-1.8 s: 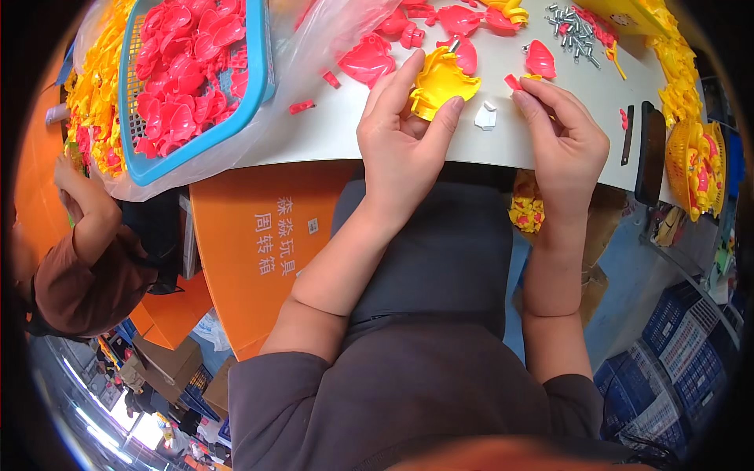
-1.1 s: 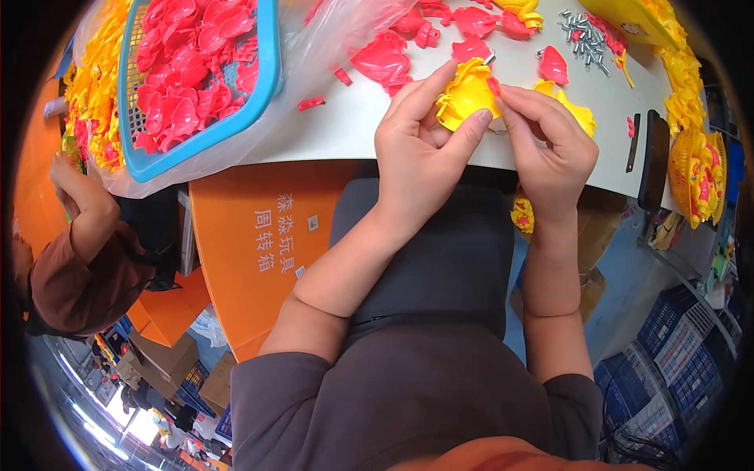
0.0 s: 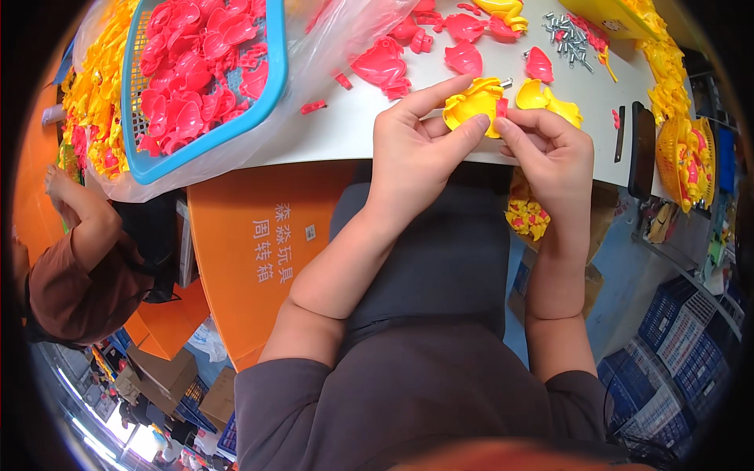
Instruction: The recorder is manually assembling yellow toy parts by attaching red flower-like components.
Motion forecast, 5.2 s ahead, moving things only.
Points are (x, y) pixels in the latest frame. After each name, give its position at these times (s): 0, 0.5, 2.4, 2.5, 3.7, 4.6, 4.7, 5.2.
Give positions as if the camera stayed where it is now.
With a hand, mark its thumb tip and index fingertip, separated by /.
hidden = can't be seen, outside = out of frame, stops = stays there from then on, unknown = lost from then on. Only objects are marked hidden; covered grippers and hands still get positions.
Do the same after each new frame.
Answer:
yellow toy shell half with metal pin: (474, 106) (470, 107) (423, 113) (425, 115) (421, 109) (453, 102) (452, 102) (453, 96)
small red ridged insert: (502, 108) (508, 104) (442, 135) (443, 135) (436, 131) (471, 130) stops
red petal-shaped piece: (464, 27) (464, 27) hidden hidden (477, 29) (477, 86) (475, 85) (470, 79)
left hand: (487, 125)/(473, 79) (481, 125)/(462, 80) (425, 111)/(409, 77) (426, 111)/(411, 78) (420, 108)/(417, 79) (456, 108)/(456, 82) (457, 109)/(456, 83) (464, 105)/(465, 79)
right hand: (503, 123)/(502, 113) (508, 122)/(508, 114) (460, 36)/(468, 17) (459, 34)/(468, 15) (482, 25)/(469, 4) (488, 87)/(488, 70) (487, 88)/(486, 71) (479, 86)/(489, 77)

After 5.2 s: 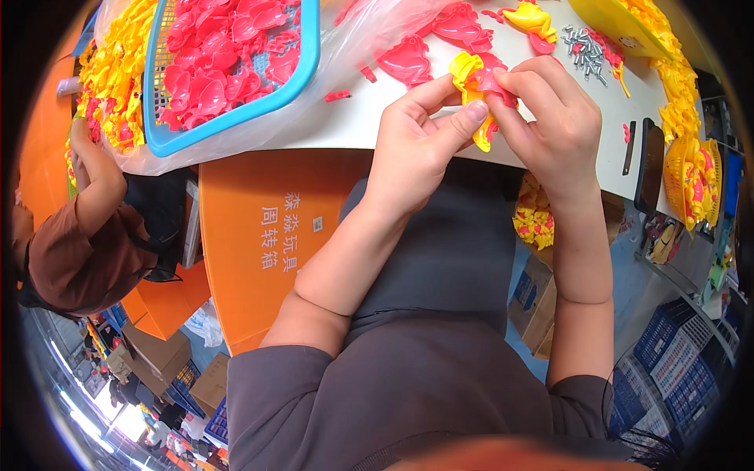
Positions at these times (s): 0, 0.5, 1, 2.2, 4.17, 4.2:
yellow toy shell half with metal pin: (474, 97) (477, 104) (474, 117) (496, 130) (455, 88) (453, 86)
small red ridged insert: (491, 131) (492, 139) (486, 153) (505, 154) (455, 71) (453, 69)
red petal-shaped piece: (490, 82) (495, 89) (492, 111) (509, 114) (461, 114) (459, 111)
left hand: (483, 105)/(485, 82) (485, 110)/(491, 94) (482, 113)/(486, 109) (493, 111)/(497, 112) (471, 126)/(447, 83) (466, 123)/(442, 80)
right hand: (498, 90)/(509, 81) (503, 98)/(516, 92) (504, 110)/(509, 97) (528, 133)/(513, 97) (578, 131)/(591, 112) (581, 128)/(598, 112)

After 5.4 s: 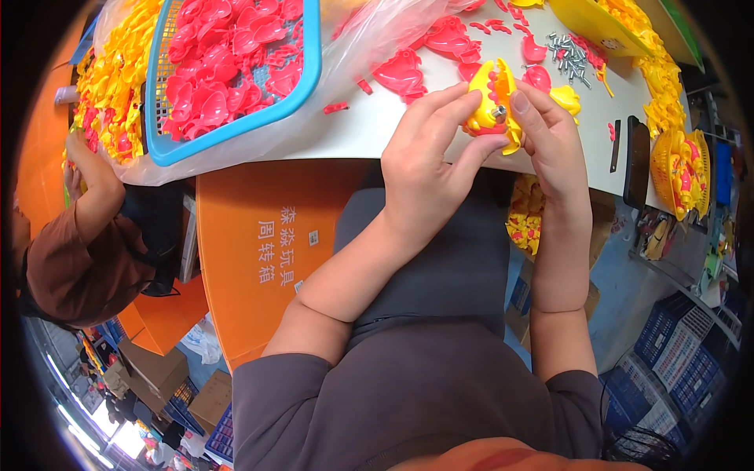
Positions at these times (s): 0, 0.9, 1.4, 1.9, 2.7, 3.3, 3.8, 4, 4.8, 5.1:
yellow toy shell half with metal pin: (484, 100) (446, 98) (430, 90) (411, 90) (471, 106) (486, 111) (470, 121) (488, 122) (487, 135) (492, 137)
small red ridged insert: (492, 87) (450, 83) hidden hidden (482, 95) (499, 103) hidden hidden hidden hidden
red petal-shaped piece: (488, 130) (456, 121) (436, 114) (419, 113) (475, 137) (466, 134) (458, 131) hidden hidden hidden
yellow toy shell half: (510, 108) (564, 105) stops
yellow toy shell half: hidden outside (526, 59) (463, 117) (493, 103) (508, 108) (486, 131) (495, 141) (494, 130) (500, 135)
left hand: (490, 136)/(474, 92) (461, 128)/(437, 89) (442, 122)/(418, 87) (426, 122)/(398, 88) (481, 147)/(466, 104) (495, 152)/(483, 114) (491, 134)/(472, 93) (486, 140)/(478, 104) (501, 157)/(484, 95) (508, 153)/(496, 107)
right hand: (516, 89)/(494, 81) (532, 10)/outside (542, 61)/(526, 45) (453, 131)/(481, 92) (493, 126)/(485, 84) (506, 140)/(496, 90) (478, 164)/(491, 103) (508, 158)/(508, 103) (515, 147)/(510, 110) (512, 161)/(516, 112)

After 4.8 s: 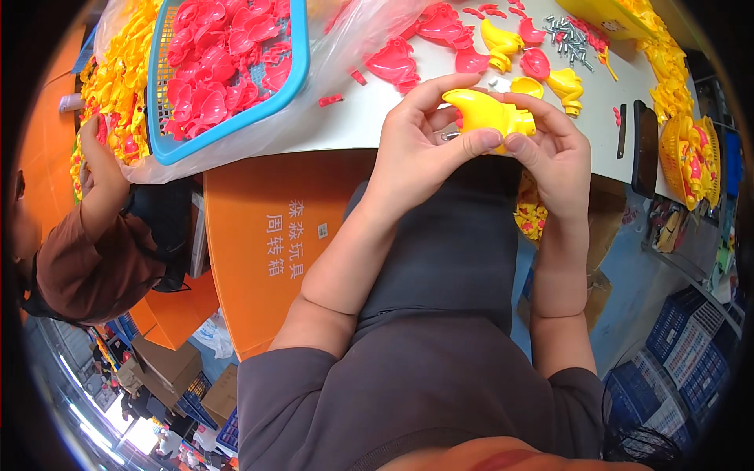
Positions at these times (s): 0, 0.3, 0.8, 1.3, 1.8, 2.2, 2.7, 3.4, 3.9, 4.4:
yellow toy shell half with metal pin: (483, 120) (488, 122) (485, 124) (489, 134) (481, 129) (482, 132) (480, 131) (484, 125) (486, 122) (508, 125)
small red ridged insert: hidden hidden (464, 126) (486, 125) (482, 129) (486, 133) (486, 131) hidden hidden hidden
yellow toy shell half: (490, 114) (496, 120) (495, 120) (509, 136) (502, 129) (504, 131) (502, 128) (507, 125) (506, 124) (520, 133)
left hand: (497, 142)/(478, 79) (504, 137)/(492, 91) (502, 129)/(489, 92) (489, 131)/(493, 97) (481, 115)/(487, 91) (485, 119)/(489, 95) (482, 120)/(486, 93) (492, 128)/(488, 93) (489, 121)/(481, 89) (500, 124)/(490, 96)
right hand: (513, 131)/(507, 94) (510, 145)/(513, 95) (516, 143)/(530, 97) (497, 166)/(515, 111) (494, 159)/(510, 104) (497, 163)/(509, 107) (497, 157)/(503, 104) (507, 148)/(504, 95) (507, 154)/(507, 99) (523, 155)/(521, 105)

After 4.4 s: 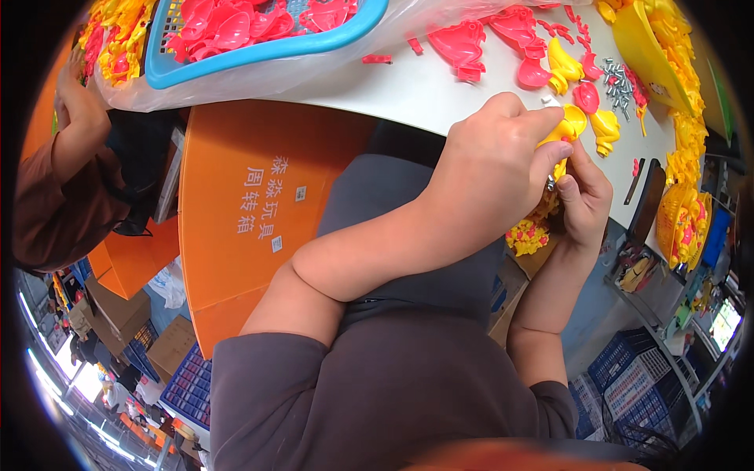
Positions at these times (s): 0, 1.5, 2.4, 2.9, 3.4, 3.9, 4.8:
yellow toy shell half with metal pin: (554, 147) (533, 126) (530, 143) (531, 142) (525, 142) (541, 122) (541, 137)
yellow toy shell half: (563, 159) (553, 119) (554, 147) (555, 147) (546, 143) (544, 137) (540, 157)
left hand: (554, 147)/(554, 117) (550, 137)/(548, 101) (540, 129)/(546, 108) (540, 128)/(538, 110) (538, 130)/(533, 118) (541, 141)/(544, 103) (529, 170)/(540, 121)
right hand: (555, 178)/(564, 130) (532, 158)/(561, 115) (531, 171)/(567, 121) (538, 173)/(568, 122) (526, 174)/(554, 121) (558, 178)/(586, 108) (550, 161)/(556, 123)

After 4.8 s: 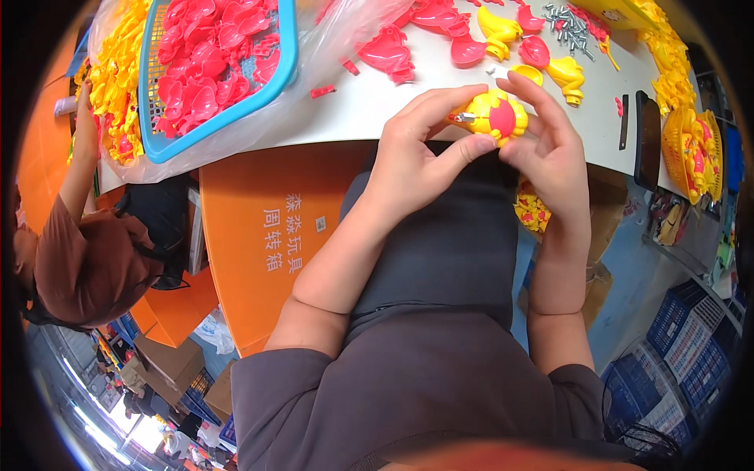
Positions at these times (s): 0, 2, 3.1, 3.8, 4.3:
small yellow mesh basket: (683, 153) (691, 155) (622, 239) (586, 215) (672, 227)
batch of assembled yellow and red toys: (697, 157) (707, 159) (632, 250) (564, 230) (570, 233)
left hand: (488, 145)/(483, 93) (336, 102)/(342, 90) (362, 79)/(360, 71) (366, 83)/(363, 76) (367, 85)/(364, 78)
right hand: (504, 129)/(504, 90) (693, 185)/(684, 183) (623, 271)/(628, 258) (586, 230)/(598, 211) (658, 259)/(656, 251)

